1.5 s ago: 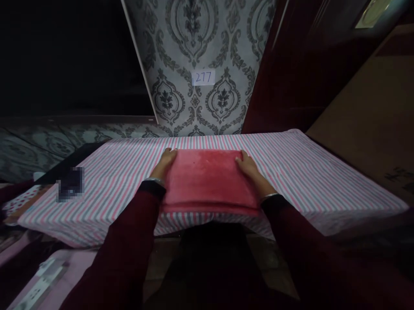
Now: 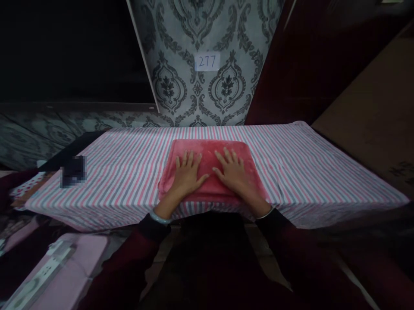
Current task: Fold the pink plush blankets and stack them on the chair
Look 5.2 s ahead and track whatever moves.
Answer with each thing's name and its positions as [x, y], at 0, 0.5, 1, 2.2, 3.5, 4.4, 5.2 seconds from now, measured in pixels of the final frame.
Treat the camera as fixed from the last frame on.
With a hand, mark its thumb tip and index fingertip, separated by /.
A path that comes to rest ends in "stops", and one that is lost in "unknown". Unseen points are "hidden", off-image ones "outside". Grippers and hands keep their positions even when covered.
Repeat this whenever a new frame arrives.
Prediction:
pink plush blanket: [211, 169] [210, 169] [209, 170] [219, 177] [216, 171] [208, 170] [208, 169]
left hand: [206, 174]/[199, 156] [202, 180]/[196, 163] [189, 154]/[187, 147] [207, 161]/[200, 150] [217, 192]/[214, 173] [182, 198]/[178, 177] [186, 197]/[193, 179]
right hand: [214, 168]/[217, 153] [217, 176]/[218, 162] [225, 147]/[226, 140] [218, 148]/[218, 143] unknown

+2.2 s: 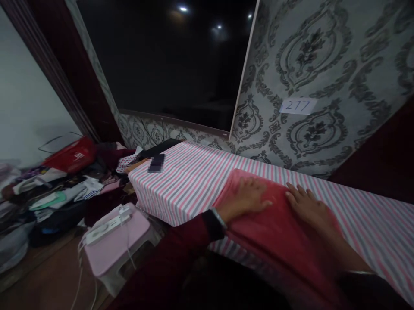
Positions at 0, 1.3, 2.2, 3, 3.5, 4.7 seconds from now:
pink plush blanket: [279, 227] [281, 220] [270, 213] [271, 212] [267, 209] [262, 210]
left hand: [271, 202]/[264, 186] [277, 247]/[276, 221] [230, 227]/[232, 203] [235, 228]/[249, 214] [276, 247]/[293, 229] [310, 225]/[299, 230]

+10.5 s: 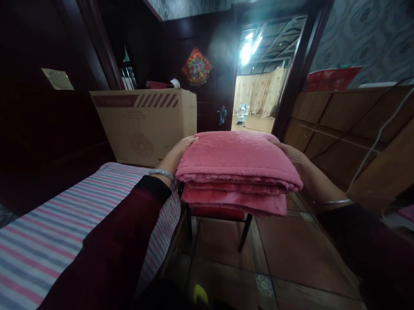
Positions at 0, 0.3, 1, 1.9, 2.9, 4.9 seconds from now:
pink plush blanket: hidden [235, 161] [232, 167] [234, 165] [229, 162] [227, 167]

